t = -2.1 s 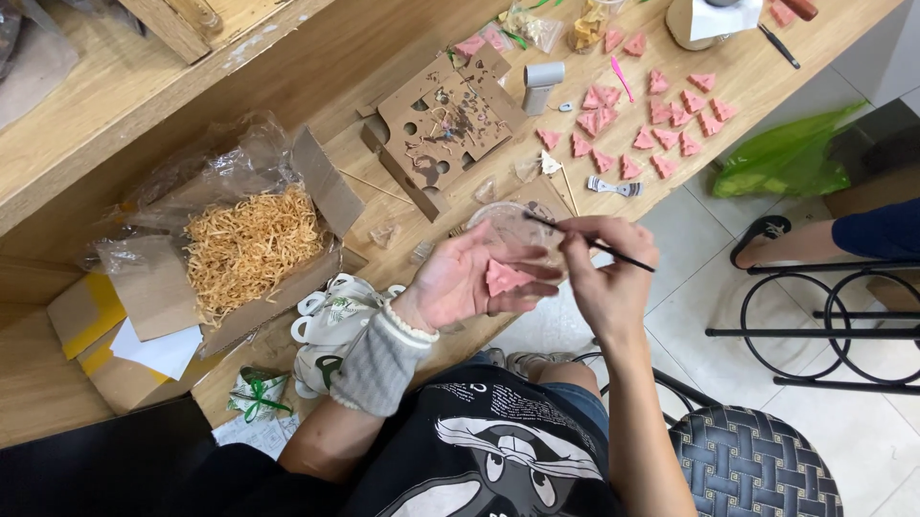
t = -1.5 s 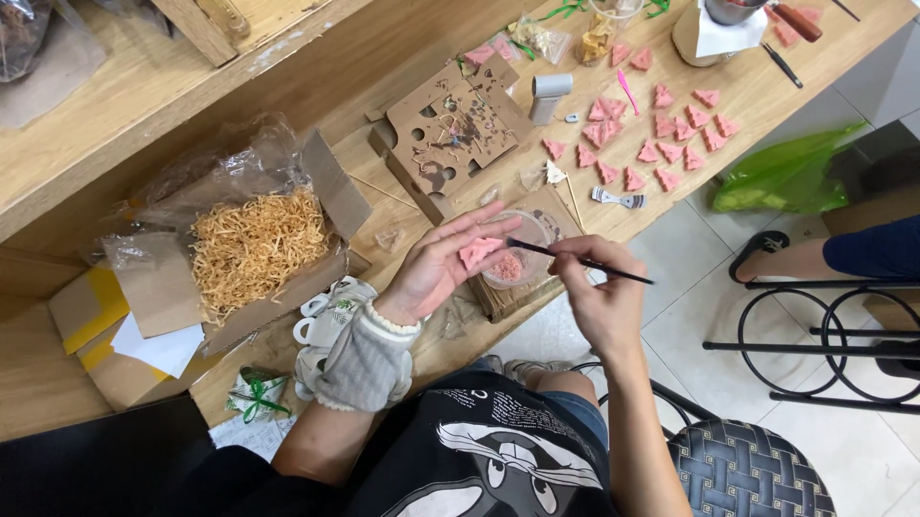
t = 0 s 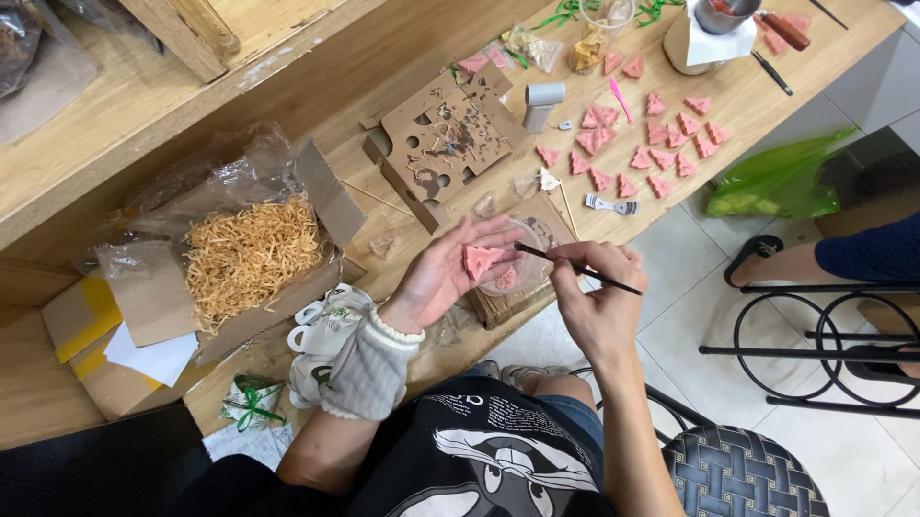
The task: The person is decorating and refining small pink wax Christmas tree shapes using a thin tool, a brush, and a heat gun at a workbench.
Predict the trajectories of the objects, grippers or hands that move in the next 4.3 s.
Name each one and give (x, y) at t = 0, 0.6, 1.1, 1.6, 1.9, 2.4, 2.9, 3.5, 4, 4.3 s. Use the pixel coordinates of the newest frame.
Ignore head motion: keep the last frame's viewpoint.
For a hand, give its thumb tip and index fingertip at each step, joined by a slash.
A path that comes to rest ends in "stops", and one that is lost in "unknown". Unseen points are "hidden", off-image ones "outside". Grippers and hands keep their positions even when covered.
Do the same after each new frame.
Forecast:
pink wax Christmas tree: (482, 260) (481, 252) (483, 242) (490, 234) (501, 234) (567, 240) (687, 127) (655, 74) (596, 82) (601, 80)
thin black brush: (578, 269) (577, 273) (563, 280) (556, 282) (602, 259) (613, 238) (711, 137) (668, 77) (603, 78) (616, 86)
left hand: (464, 219)/(508, 217) (472, 228)/(504, 212) (462, 206)/(505, 199) (467, 209)/(500, 193) (478, 202)/(511, 183) (535, 209)/(566, 187) (548, 155)/(576, 151) (539, 130)/(558, 121) (547, 145)/(556, 136) (549, 142)/(558, 133)
right hand: (562, 262)/(553, 255) (561, 263)/(552, 260) (545, 281)/(535, 270) (539, 283)/(531, 275) (579, 257)/(580, 231) (560, 269)/(599, 216) (665, 158)/(694, 122) (640, 97)/(658, 69) (581, 98)/(596, 76) (605, 98)/(609, 84)

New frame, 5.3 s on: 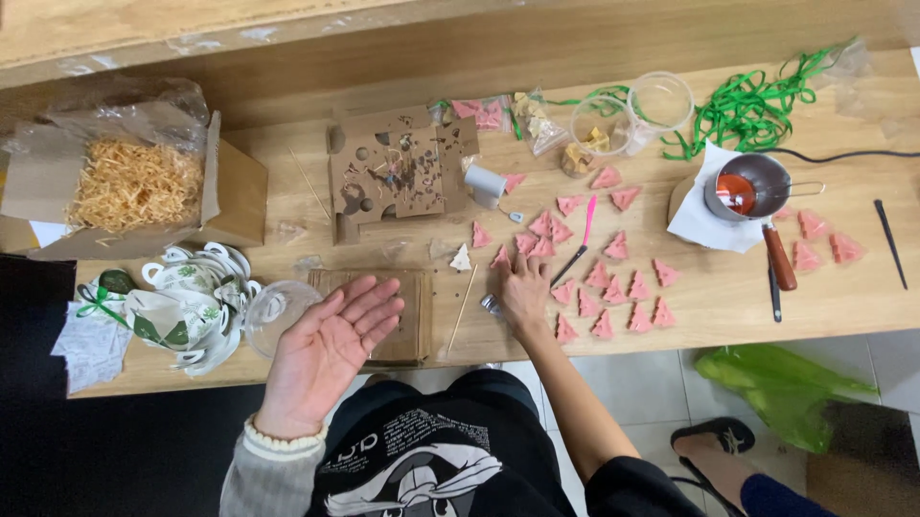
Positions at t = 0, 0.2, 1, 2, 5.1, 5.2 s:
clear plastic cup with pink wax shavings: (283, 319) (283, 319) (304, 329) (319, 352) stops
left hand: (336, 295)/(373, 284) (315, 313)/(352, 300) (219, 306)/(278, 288) (130, 323)/(196, 237) (479, 314)/(503, 291) (444, 314)/(467, 307)
right hand: (504, 275)/(504, 263) (500, 280)/(499, 269) (347, 334)/(346, 330) (212, 422)/(228, 318) unknown

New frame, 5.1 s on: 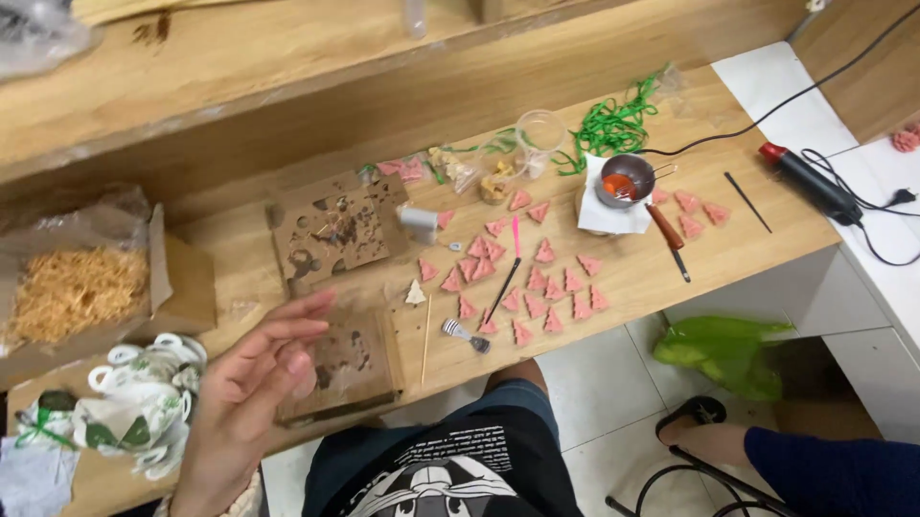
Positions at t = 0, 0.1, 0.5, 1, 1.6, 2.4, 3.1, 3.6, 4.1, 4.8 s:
clear plastic cup with pink wax shavings: (280, 359) (280, 359) (280, 359) (280, 359) (280, 359) (280, 359) (280, 359) (280, 359) (248, 415) (191, 477)
small flat wax-stained cardboard box: (336, 363) (336, 363) (336, 363) (336, 363) (336, 363) (336, 363) (336, 363) (304, 407) (236, 468) (236, 468)
left hand: (311, 362)/(331, 336) (278, 373)/(301, 361) (236, 441)/(255, 435) (247, 470)/(263, 460) (227, 500)/(248, 503) (228, 474)/(241, 470) outside/(156, 504) (245, 474)/(232, 456) (260, 462)/(166, 451) (217, 503)/(141, 490)

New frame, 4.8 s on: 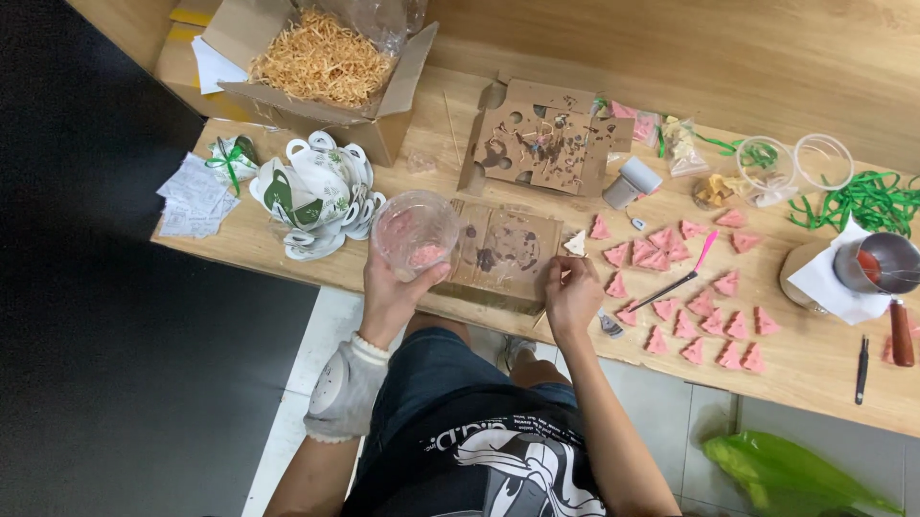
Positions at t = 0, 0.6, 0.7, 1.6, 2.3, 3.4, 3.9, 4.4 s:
clear plastic cup with pink wax shavings: (417, 236) (435, 256) (427, 256) (417, 263) (478, 248) (442, 272) (498, 309) (540, 334)
left hand: (446, 268)/(404, 212) (458, 289)/(416, 227) (450, 289)/(410, 231) (444, 297)/(403, 241) (495, 288)/(458, 218) (460, 307)/(424, 248) (509, 347)/(485, 264) (532, 358)/(511, 277)
right hand: (557, 261)/(559, 261) (533, 241)/(520, 224) (530, 251)/(524, 237) (500, 232)/(501, 228) (524, 245)/(530, 235) (569, 218)/(567, 222) (498, 309)/(502, 298) (506, 359)/(569, 260)

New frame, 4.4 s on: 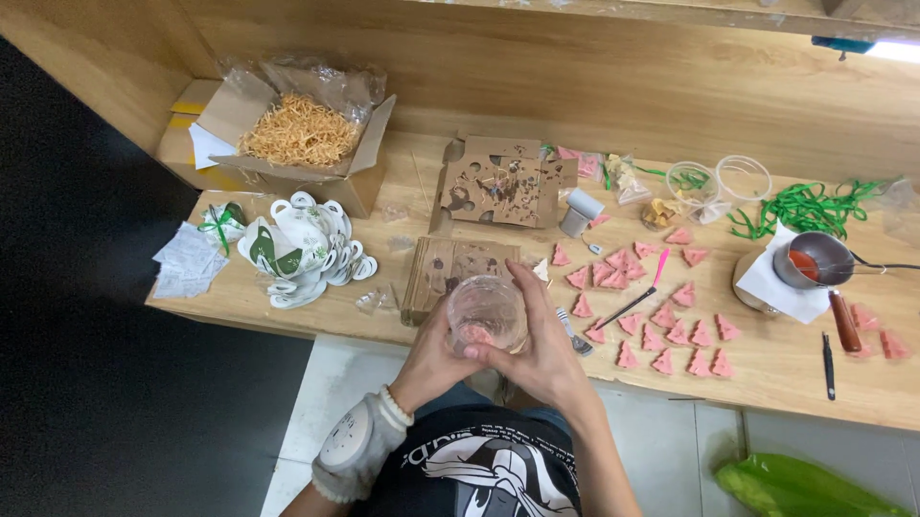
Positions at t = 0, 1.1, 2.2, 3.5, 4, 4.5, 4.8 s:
clear plastic cup with pink wax shavings: (486, 317) (534, 212) (528, 217) (465, 206) stops
left hand: (497, 356)/(473, 286) (444, 244)/(448, 236) (473, 200)/(469, 203) (406, 310)/(395, 293) (405, 246)/(404, 229) (421, 243)/(408, 218) (434, 242)/(417, 215)
right hand: (468, 353)/(513, 262) (518, 217)/(575, 185) (501, 243)/(558, 183) (447, 209)/(502, 170) (445, 233)/(476, 178) stops

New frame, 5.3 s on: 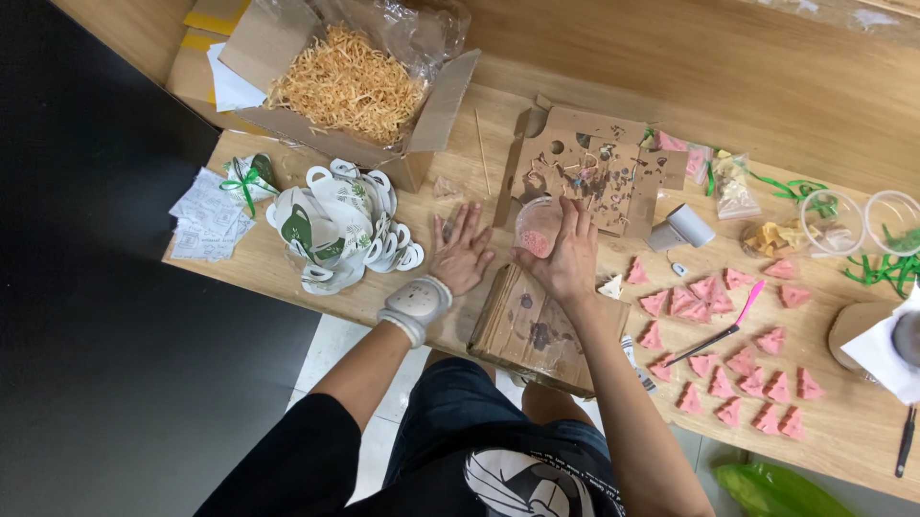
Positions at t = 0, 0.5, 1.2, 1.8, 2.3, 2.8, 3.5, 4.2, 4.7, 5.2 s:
clear plastic cup with pink wax shavings: (540, 228) (542, 226) (540, 226) (543, 229) (541, 231) (542, 242) (547, 256) stops
left hand: (491, 252)/(486, 225) (547, 237)/(544, 228) (483, 226)/(483, 183) (468, 200)/(457, 164) (479, 223)/(474, 193) (515, 205)/(538, 200) (504, 200)/(542, 214) (554, 247)/(581, 236) (516, 379)/(538, 299) (541, 341)/(589, 331)
right hand: (516, 254)/(568, 197) (525, 258)/(569, 198) (516, 254)/(571, 196) (519, 254)/(571, 197) (514, 257)/(569, 199) (518, 273)/(585, 206) (599, 224)/(576, 195) (611, 220)/(613, 203) (530, 374)/(533, 298) (695, 343)/(737, 331)

